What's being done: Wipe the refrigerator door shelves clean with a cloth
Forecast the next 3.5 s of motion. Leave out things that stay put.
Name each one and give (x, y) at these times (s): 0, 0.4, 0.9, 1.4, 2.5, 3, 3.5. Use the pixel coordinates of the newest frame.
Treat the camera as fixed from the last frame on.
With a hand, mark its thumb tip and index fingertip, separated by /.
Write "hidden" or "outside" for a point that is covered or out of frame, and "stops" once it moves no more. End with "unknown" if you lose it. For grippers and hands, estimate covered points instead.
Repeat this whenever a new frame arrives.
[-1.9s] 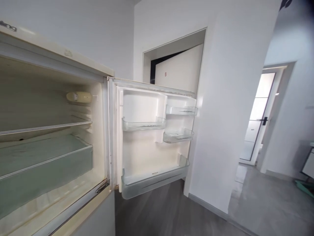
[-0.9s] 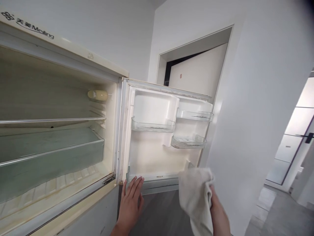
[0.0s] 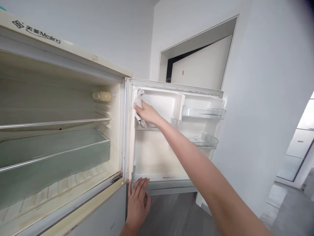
white cleaning cloth: (140, 107) (146, 104) (163, 106) hidden (143, 121) (163, 120) (216, 118)
right hand: (134, 107)/(135, 97) (153, 111)/(143, 99) (169, 110)/(158, 114) unknown

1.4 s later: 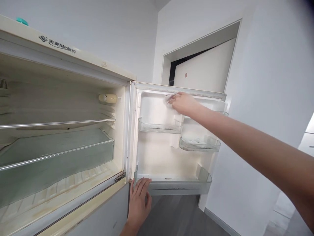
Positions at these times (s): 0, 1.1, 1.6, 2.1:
white cleaning cloth: hidden (146, 122) (165, 121) (216, 120)

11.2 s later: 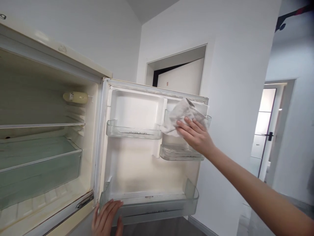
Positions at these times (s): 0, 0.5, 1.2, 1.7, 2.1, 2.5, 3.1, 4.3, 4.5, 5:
white cleaning cloth: (183, 117) (202, 124) (196, 130) (200, 133) (174, 133) (172, 136) (179, 135) (168, 140) (168, 141) (179, 144)
left hand: (117, 216)/(121, 204) (118, 217)/(122, 204) (117, 217)/(122, 204) (117, 217)/(122, 203) (116, 219)/(120, 206) (117, 217)/(121, 206) (119, 215)/(123, 202) (123, 215)/(123, 203) stops
right hand: (185, 133)/(175, 130) (199, 136)/(190, 136) (201, 136)/(189, 135) (202, 138)/(195, 139) (183, 136)/(177, 136) (174, 142)/(166, 141) (182, 139)/(176, 138) (168, 137)/(173, 143) (166, 136)/(174, 143) (183, 139)/(190, 146)

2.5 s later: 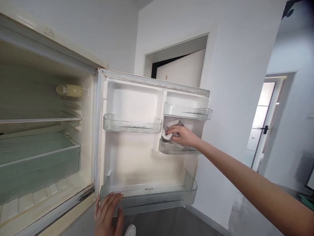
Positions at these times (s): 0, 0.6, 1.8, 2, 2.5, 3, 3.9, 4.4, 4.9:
white cleaning cloth: (171, 130) (178, 129) (168, 134) (168, 135) (179, 137) (234, 131) (213, 147) (201, 144) (168, 164)
left hand: (118, 208)/(122, 198) (120, 206)/(124, 195) (124, 206)/(124, 195) (126, 205)/(124, 195) (126, 205)/(124, 195) (124, 209)/(121, 198) stops
right hand: (173, 136)/(165, 135) (181, 133)/(175, 132) (168, 131)/(173, 137) (166, 130)/(173, 137) (183, 133)/(190, 139) (262, 122)/(264, 121) (218, 151)/(222, 150) (194, 150)/(202, 143) (170, 161)/(166, 165)

